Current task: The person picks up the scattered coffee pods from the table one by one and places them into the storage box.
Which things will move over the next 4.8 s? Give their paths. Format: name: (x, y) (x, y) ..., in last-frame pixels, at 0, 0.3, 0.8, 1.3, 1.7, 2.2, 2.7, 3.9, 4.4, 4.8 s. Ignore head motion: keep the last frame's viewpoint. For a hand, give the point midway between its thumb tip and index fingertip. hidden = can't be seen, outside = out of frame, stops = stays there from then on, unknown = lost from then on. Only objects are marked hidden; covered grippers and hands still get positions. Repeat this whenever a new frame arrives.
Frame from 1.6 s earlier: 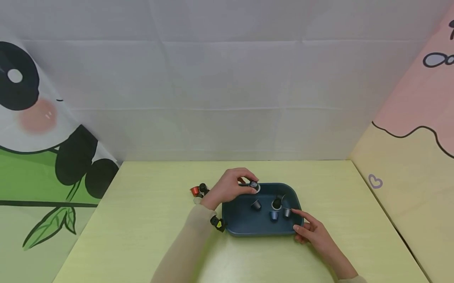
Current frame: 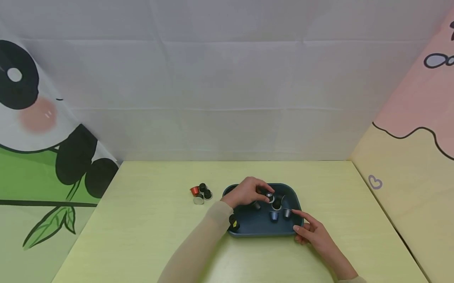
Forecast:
left hand: (265, 196) (264, 198) (263, 203) (263, 204) (264, 200) (264, 194) (258, 186) (225, 180) (209, 182) (200, 186)

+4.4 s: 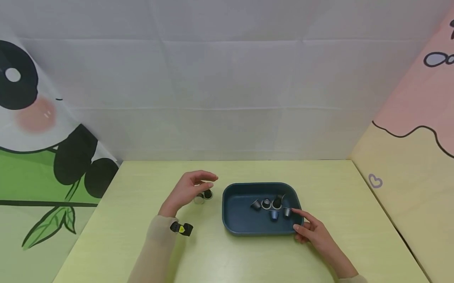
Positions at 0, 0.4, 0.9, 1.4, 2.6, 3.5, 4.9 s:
gray coffee pod: (199, 200) (199, 200) (199, 200) (201, 201) (204, 206) (207, 200) (228, 191)
left hand: (209, 181) (200, 185) (197, 192) (198, 198) (201, 204) (203, 197) (224, 190)

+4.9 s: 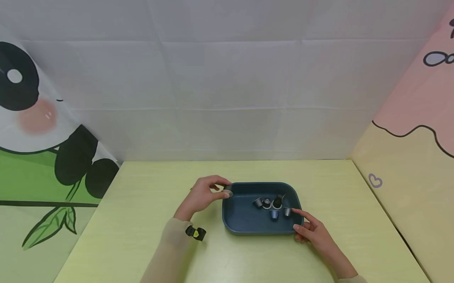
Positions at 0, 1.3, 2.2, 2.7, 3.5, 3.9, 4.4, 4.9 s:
gray coffee pod: (228, 191) (258, 186) (269, 194) (269, 208) (265, 212) stops
left hand: (224, 190) (254, 184) (264, 194) (264, 207) (263, 213) (263, 213) (265, 209) (265, 200)

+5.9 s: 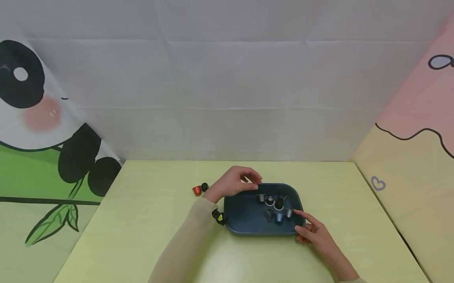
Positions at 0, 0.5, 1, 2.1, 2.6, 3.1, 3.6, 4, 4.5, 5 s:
black coffee pod: (210, 193) (210, 193) (210, 193) (210, 193) (210, 194) (211, 198) (213, 202) (214, 203) (214, 202) (215, 196)
left hand: (253, 184) (239, 183) (219, 181) (207, 191) (208, 193) (207, 196) (210, 202) (209, 203) (209, 201) (210, 195)

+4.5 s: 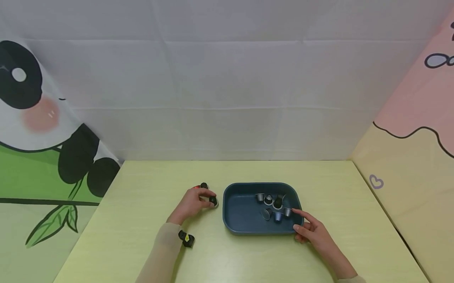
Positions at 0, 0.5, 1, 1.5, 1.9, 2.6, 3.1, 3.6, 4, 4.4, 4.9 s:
black coffee pod: (214, 201) (214, 195) (215, 192) (219, 188) (226, 190) (240, 186) (250, 184) (259, 184) (265, 186) (267, 192) (268, 198)
left hand: (209, 200) (210, 195) (211, 191) (214, 188) (221, 189) (235, 185) (246, 183) (253, 182) (259, 184) (261, 190) (261, 196)

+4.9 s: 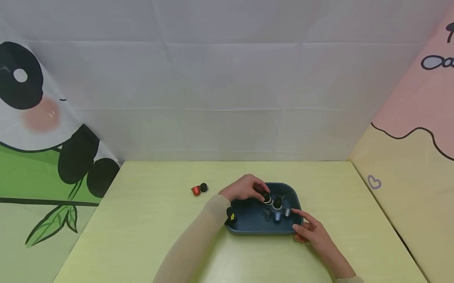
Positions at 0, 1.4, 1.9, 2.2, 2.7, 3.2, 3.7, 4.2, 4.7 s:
black coffee pod: (267, 198) (265, 207) stops
left hand: (260, 196) (261, 204) (262, 200) (263, 197) (259, 193) (249, 189) (232, 186) (213, 186) (198, 186)

